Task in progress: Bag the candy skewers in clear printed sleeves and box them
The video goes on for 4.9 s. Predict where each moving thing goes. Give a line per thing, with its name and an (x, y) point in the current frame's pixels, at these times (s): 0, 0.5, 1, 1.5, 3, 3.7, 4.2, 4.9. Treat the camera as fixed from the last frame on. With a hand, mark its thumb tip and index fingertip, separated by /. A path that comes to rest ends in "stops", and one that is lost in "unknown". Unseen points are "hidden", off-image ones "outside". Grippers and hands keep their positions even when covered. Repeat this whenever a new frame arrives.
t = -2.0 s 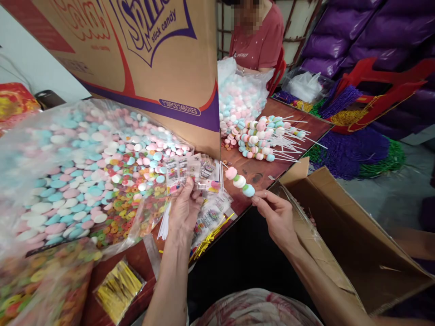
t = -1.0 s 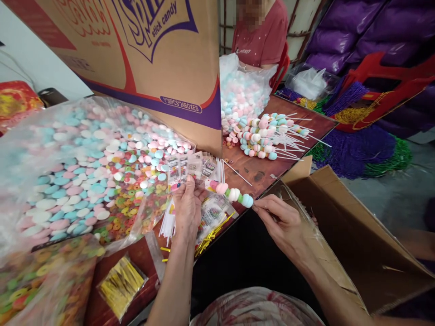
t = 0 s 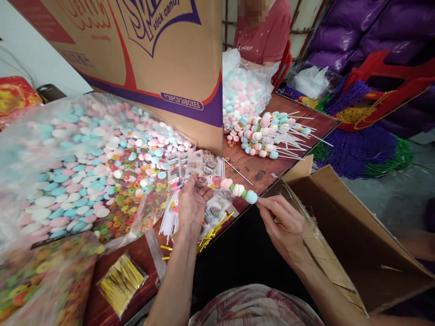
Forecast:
pastel candy skewer: (239, 190) (240, 189) (241, 188) (238, 189) (233, 194) (225, 195) stops
clear printed sleeve: (203, 181) (205, 179) (206, 181) (204, 182) (207, 185) (213, 184) stops
left hand: (196, 173)/(199, 180) (203, 174)/(203, 182) (200, 175)/(202, 184) (208, 179)/(207, 183) (215, 180)/(215, 184) (216, 181)/(220, 184) (222, 181)/(224, 184) (222, 182)/(225, 185)
right hand: (262, 205)/(252, 201) (262, 205)/(256, 203) (263, 206)/(256, 202) (259, 206)/(253, 206) (254, 208)/(247, 208) (238, 210)/(239, 217) (242, 207)/(236, 212) (244, 212)/(226, 195)

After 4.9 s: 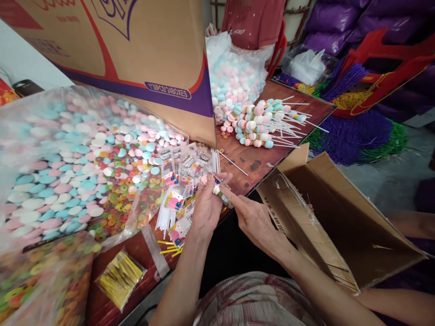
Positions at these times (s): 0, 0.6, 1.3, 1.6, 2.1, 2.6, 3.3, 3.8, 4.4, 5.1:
pastel candy skewer: (215, 188) (217, 184) (214, 187) (216, 186) (216, 185) (214, 186) (216, 186) (215, 184) (212, 183) (208, 180)
left hand: (215, 174)/(218, 178) (220, 174)/(228, 179) (205, 165)/(210, 169) (203, 166)/(209, 173) (209, 166)/(214, 174) (214, 170)/(217, 176) (216, 171)/(215, 178) (218, 172)/(221, 180) (219, 174)/(223, 181) (215, 174)/(223, 177)
right hand: (239, 204)/(220, 187) (228, 196)/(221, 183) (231, 202)/(220, 182) (241, 206)/(218, 189) (233, 202)/(217, 187) (232, 203)/(217, 188) (238, 205)/(217, 194) (233, 200)/(215, 190) (228, 199)/(213, 187) (229, 199)/(220, 190)

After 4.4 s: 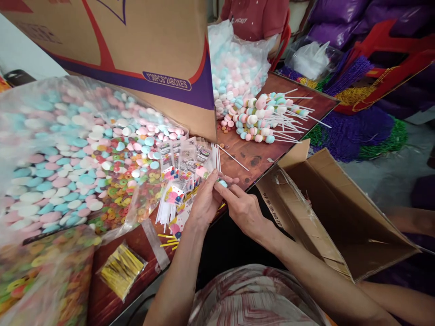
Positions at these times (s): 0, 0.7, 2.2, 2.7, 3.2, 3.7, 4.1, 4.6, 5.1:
pastel candy skewer: (212, 177) (209, 175) (204, 174) (208, 165) (212, 161) (219, 166) (203, 164) (200, 168) (177, 171)
clear printed sleeve: (204, 172) (203, 170) (200, 172) (206, 163) (212, 160) (218, 164) (203, 164) (200, 168) (177, 171)
left hand: (219, 169)/(224, 175) (216, 168)/(224, 172) (217, 169)/(218, 173) (228, 174)/(231, 176) (219, 176)/(221, 180) (225, 190)/(226, 202) (217, 174)/(221, 178) (221, 181)/(229, 181) (195, 186)/(196, 195)
right hand: (229, 193)/(213, 182) (230, 193)/(221, 185) (224, 192)/(213, 188) (224, 186)/(214, 180) (223, 189)/(217, 183) (228, 184)/(233, 198) (221, 191)/(224, 205) (219, 194)/(223, 207) (197, 196)/(204, 214)

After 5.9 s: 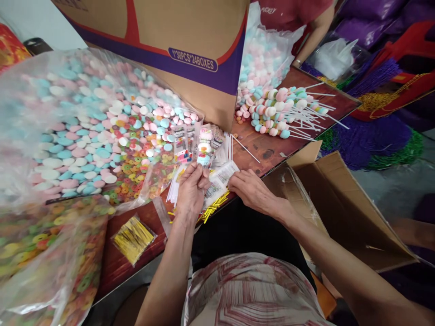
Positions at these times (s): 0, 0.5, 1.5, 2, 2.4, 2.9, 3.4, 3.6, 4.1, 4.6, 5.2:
pastel candy skewer: (205, 149) (200, 149) (197, 149) (199, 148) (202, 148) (203, 149) (223, 150) (220, 149) (231, 151) (241, 154) (236, 147)
clear printed sleeve: (205, 149) (200, 149) (197, 149) (199, 148) (202, 148) (203, 149) (223, 150) (220, 149) (231, 151) (241, 154) (236, 147)
gold twist tie: hidden hidden hidden (212, 182) (212, 178) (217, 175) (212, 167) (212, 166) (226, 174) (233, 174) (234, 167)
left hand: (206, 165)/(200, 171) (204, 166)/(196, 172) (200, 165)/(194, 169) (202, 165)/(196, 169) (206, 165)/(198, 167) (205, 165)/(197, 166) (220, 165)/(215, 171) (219, 163)/(214, 169) (226, 168)/(218, 176) (236, 172)/(231, 172) (240, 168)/(233, 169)
right hand: (232, 186)/(231, 191) (207, 217)/(206, 222) (212, 202)/(213, 208) (215, 180)/(216, 186) (216, 180)/(217, 182) (222, 177)/(221, 182) (221, 170)/(225, 173) (223, 171)/(225, 173) (230, 171)/(232, 175) (236, 171)/(235, 172) (241, 171)/(234, 174)

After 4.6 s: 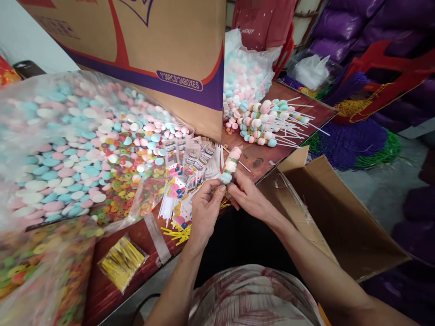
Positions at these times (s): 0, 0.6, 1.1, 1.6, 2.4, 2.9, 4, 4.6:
pastel candy skewer: (230, 167) (225, 160) (244, 180) (246, 167) hidden hidden hidden hidden
clear printed sleeve: (230, 167) (225, 160) (244, 180) (246, 167) hidden hidden hidden hidden
gold twist tie: (224, 187) (224, 181) (242, 182) (261, 185) hidden hidden hidden hidden
clear printed sleeve: hidden hidden hidden (193, 167) (193, 167) (191, 174) (215, 175) (231, 169)
left hand: (227, 186)/(222, 185) (229, 182)/(223, 182) (224, 172)/(236, 193) (265, 179)/(271, 188) (186, 166)/(187, 170) (196, 181)/(196, 175) (208, 160)/(211, 167) (236, 162)/(231, 165)
right hand: (227, 183)/(226, 185) (231, 184)/(225, 187) (248, 178)/(247, 185) (271, 190)/(265, 196) (274, 188)/(271, 184) (214, 197)/(211, 196) (233, 186)/(227, 188) (243, 167)/(241, 175)

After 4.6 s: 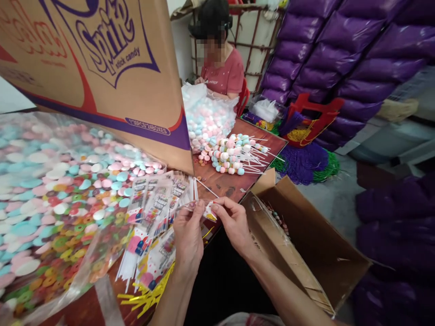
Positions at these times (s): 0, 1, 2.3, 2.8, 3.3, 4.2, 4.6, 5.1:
clear printed sleeve: (201, 209) (198, 199) (220, 179) (221, 182) (223, 184) (216, 179) (207, 190) (209, 199)
pastel candy skewer: hidden (231, 170) (227, 173) (227, 174) (226, 174) (225, 176) (236, 178) (229, 177)
left hand: (207, 201)/(203, 203) (190, 189)/(190, 191) (221, 169)/(221, 167) (222, 172)/(223, 167) (223, 173)/(224, 168) (219, 167)/(219, 167) (198, 178)/(199, 185) (204, 193)/(203, 196)
right hand: (214, 204)/(214, 212) (244, 177)/(240, 175) (241, 178)/(240, 184) (239, 181)/(236, 185) (236, 181)/(234, 187) (238, 181)/(234, 186) (237, 196)/(235, 202) (219, 198)/(224, 210)

